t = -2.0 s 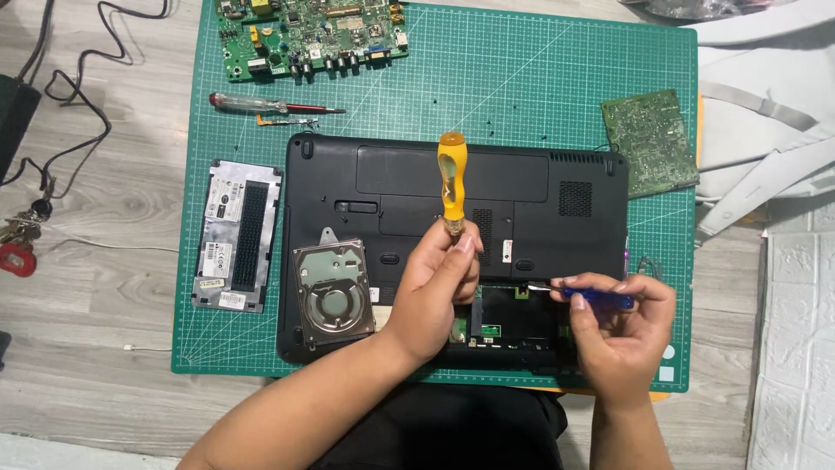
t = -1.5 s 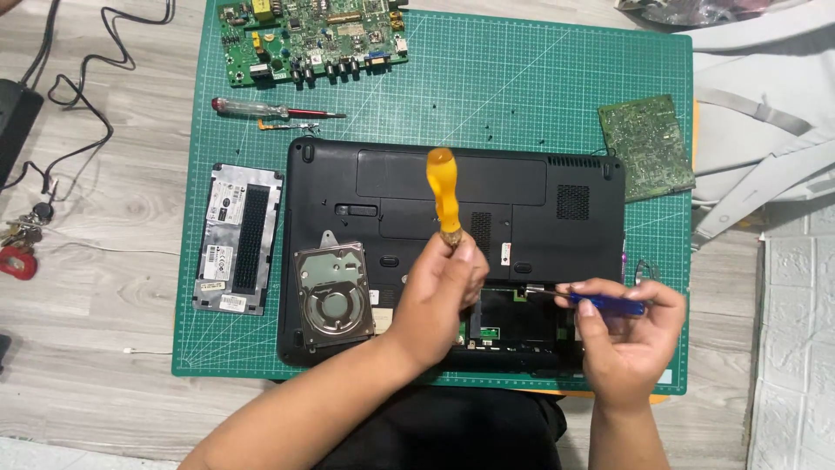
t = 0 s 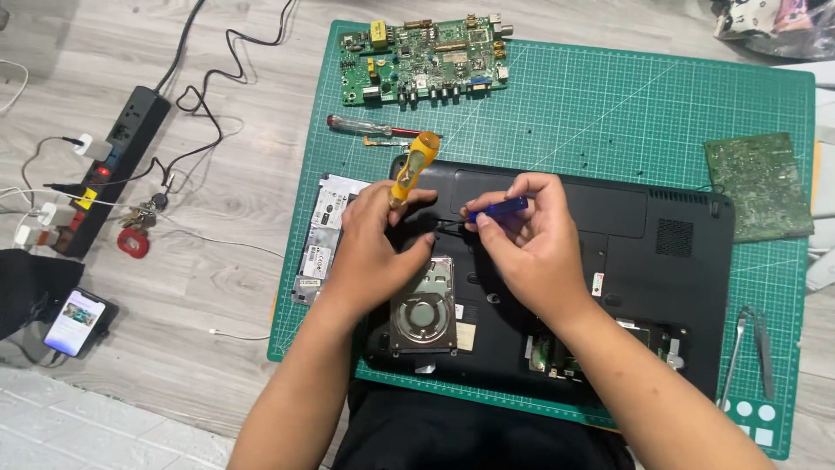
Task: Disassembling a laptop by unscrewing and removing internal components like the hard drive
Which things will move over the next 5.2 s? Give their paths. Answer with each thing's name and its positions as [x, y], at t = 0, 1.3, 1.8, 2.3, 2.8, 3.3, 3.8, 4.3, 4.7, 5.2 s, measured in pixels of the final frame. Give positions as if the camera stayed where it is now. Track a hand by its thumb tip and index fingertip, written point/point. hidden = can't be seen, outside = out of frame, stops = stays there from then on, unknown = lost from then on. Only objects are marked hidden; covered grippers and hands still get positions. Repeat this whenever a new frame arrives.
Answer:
yellow-handled screwdriver: [404, 183] [409, 202] [411, 205] [318, 177] [323, 176] [321, 176] [456, 289] [466, 292] [467, 270] [476, 225]
small blue screwdriver: [484, 214] [516, 217] [564, 208] [702, 362] [683, 361] [682, 362] [640, 325] [603, 315] [631, 310] [682, 307]
left hand: [432, 245]/[396, 233] [442, 241]/[440, 230] [437, 243]/[437, 230] [369, 201]/[344, 212] [373, 197]/[358, 202] [372, 198]/[355, 205] [472, 332]/[480, 285] [490, 326]/[456, 322] [480, 314]/[485, 291] [464, 260]/[442, 258]
right hand: [482, 219]/[514, 195] [506, 220]/[542, 196] [550, 209]/[594, 181] [685, 365]/[730, 340] [652, 369]/[690, 345] [659, 369]/[704, 344] [594, 328]/[649, 313] [564, 313]/[612, 300] [594, 311]/[650, 299] [670, 298]/[713, 273]

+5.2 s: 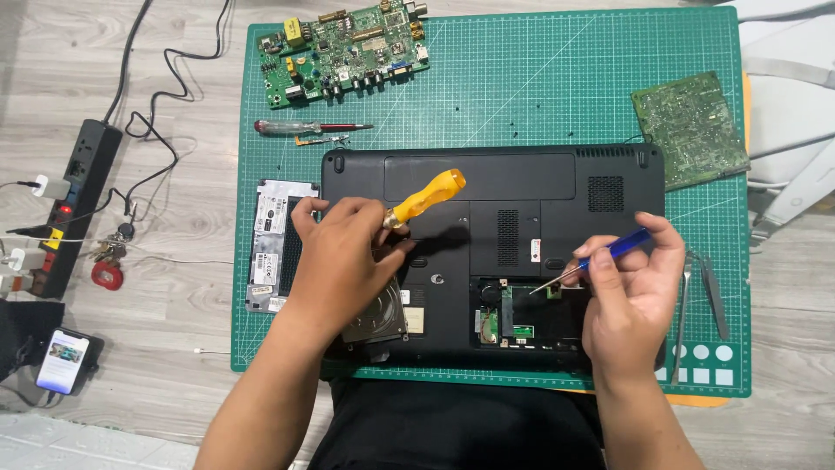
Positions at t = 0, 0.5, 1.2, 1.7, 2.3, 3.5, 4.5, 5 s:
yellow-handled screwdriver: [407, 209] [421, 220] [389, 254] [310, 274] [538, 320] [619, 208] [586, 211] [564, 222]
small blue screwdriver: [595, 258] [590, 262] [606, 270] [713, 198] [721, 261] [721, 261] hidden hidden
left hand: [403, 245]/[375, 246] [411, 245]/[403, 232] [398, 275]/[367, 295] [347, 300]/[304, 321] [534, 370]/[502, 348] [535, 314]/[536, 254] stops
right hand: [601, 251]/[640, 221] [592, 250]/[630, 219] [607, 259]/[643, 223] [706, 216]/[708, 179] [564, 349]/[547, 287] [613, 204]/[657, 178] [586, 229]/[593, 196] [642, 234]/[625, 235]

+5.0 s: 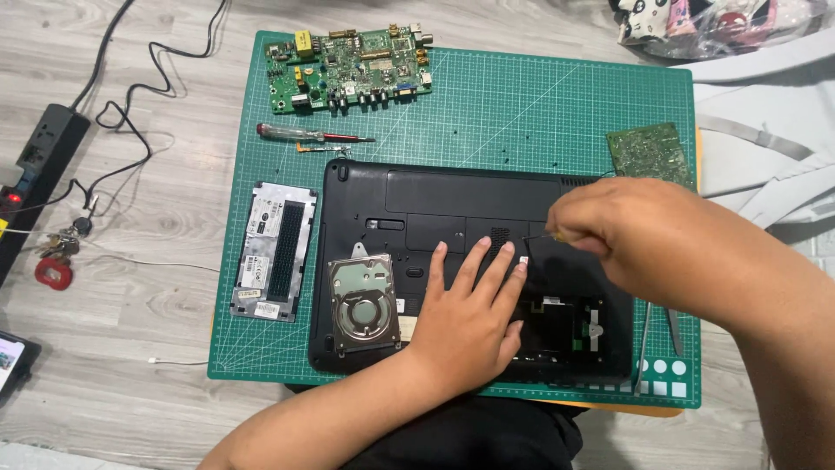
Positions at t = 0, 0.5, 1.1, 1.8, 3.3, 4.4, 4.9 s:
left hand: [519, 325]/[525, 266] [514, 323]/[519, 268] [501, 277]/[519, 210] [566, 247]/[548, 230] [560, 254]/[567, 222] [546, 244]/[567, 236] [559, 260]/[588, 218]
right hand: [628, 249]/[616, 248] [585, 261]/[577, 267] [550, 298]/[560, 294] [565, 243]/[585, 220] [625, 247]/[564, 216] [608, 272]/[551, 260] [614, 254]/[544, 250]

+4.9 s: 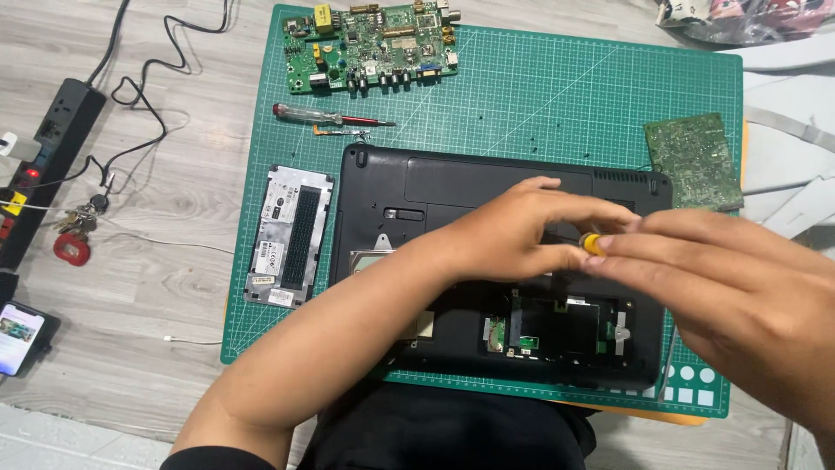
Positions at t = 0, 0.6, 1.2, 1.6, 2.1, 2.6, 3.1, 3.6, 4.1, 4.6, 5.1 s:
yellow-handled screwdriver: [592, 243] [608, 247] [601, 245] [601, 239] [601, 232] [601, 225] [595, 230] [604, 236] [613, 233] [602, 238] [592, 244]
left hand: [596, 262]/[631, 218] [598, 259]/[595, 244] [594, 258]/[581, 242] [571, 249]/[621, 228] [597, 260]/[599, 242] [594, 247]/[600, 223] [575, 236]/[607, 217] [603, 256]/[596, 233] [579, 229]/[617, 217] [592, 250]/[627, 231] [594, 270]/[625, 238]
right hand: [669, 263]/[590, 254] [643, 271]/[635, 227] [627, 265]/[617, 233] [688, 274]/[612, 299] [641, 218]/[593, 230] [613, 192]/[642, 182] [704, 260]/[624, 250] [656, 233]/[619, 201] [621, 250]/[624, 194] [687, 252]/[611, 277] [634, 260]/[597, 239]

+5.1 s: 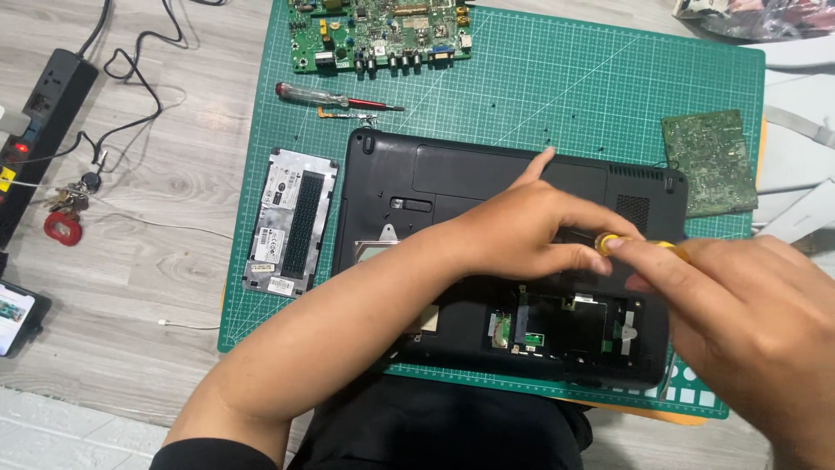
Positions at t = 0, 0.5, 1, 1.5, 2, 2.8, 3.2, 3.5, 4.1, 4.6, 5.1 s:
yellow-handled screwdriver: [607, 244] [614, 249] [629, 241] [620, 246] [642, 244] [623, 238] [611, 240] [614, 242] [616, 244] [620, 259] [616, 248]
left hand: [607, 271]/[641, 239] [611, 265]/[609, 250] [537, 318]/[568, 207] [561, 307]/[564, 195] [559, 310]/[561, 208] [624, 265]/[632, 234] [611, 255]/[618, 246] [612, 272]/[614, 231] [614, 259]/[620, 232] [599, 266]/[602, 249] [592, 250]/[618, 239]
right hand: [651, 263]/[615, 240] [641, 269]/[630, 234] [684, 261]/[649, 256] [650, 278]/[628, 266] [672, 220]/[701, 198] [653, 243]/[645, 197] [655, 270]/[619, 232] [667, 250]/[624, 226] [722, 264]/[635, 228] [634, 292]/[631, 236] [624, 301]/[593, 267]

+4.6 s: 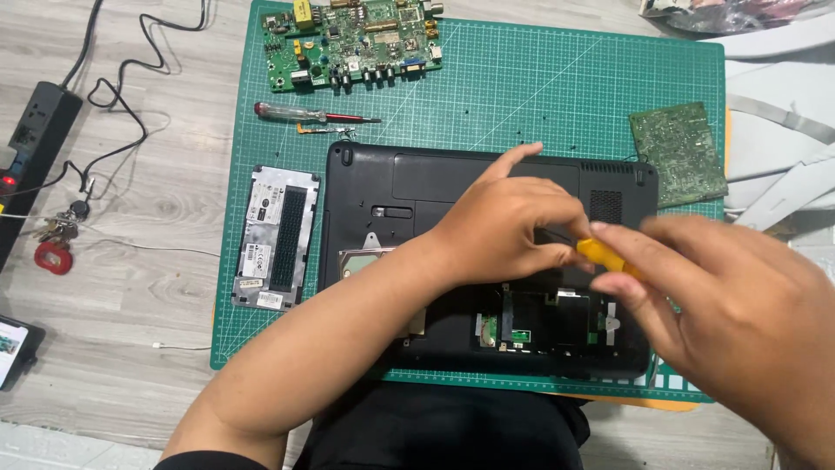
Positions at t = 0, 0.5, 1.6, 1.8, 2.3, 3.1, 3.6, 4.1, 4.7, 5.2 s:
yellow-handled screwdriver: [592, 249] [588, 239] [598, 230] [600, 243] [591, 237] [597, 252] [594, 234] [584, 243] [601, 233] [603, 238]
left hand: [576, 258]/[577, 241] [568, 242]/[592, 230] [572, 234]/[595, 215] [581, 250]/[594, 231] [573, 245]/[592, 229] [586, 261]/[589, 237] [569, 238]/[594, 221] [579, 261]/[598, 240] [574, 245]/[600, 224] [573, 239]/[611, 217]
right hand: [605, 280]/[599, 226] [597, 289]/[564, 258] [624, 248]/[630, 223] [584, 244]/[625, 238] [620, 244]/[616, 228] [579, 262]/[615, 236] [623, 237]/[628, 219] [596, 241]/[602, 243] [607, 243]/[629, 225] [612, 253]/[637, 232]

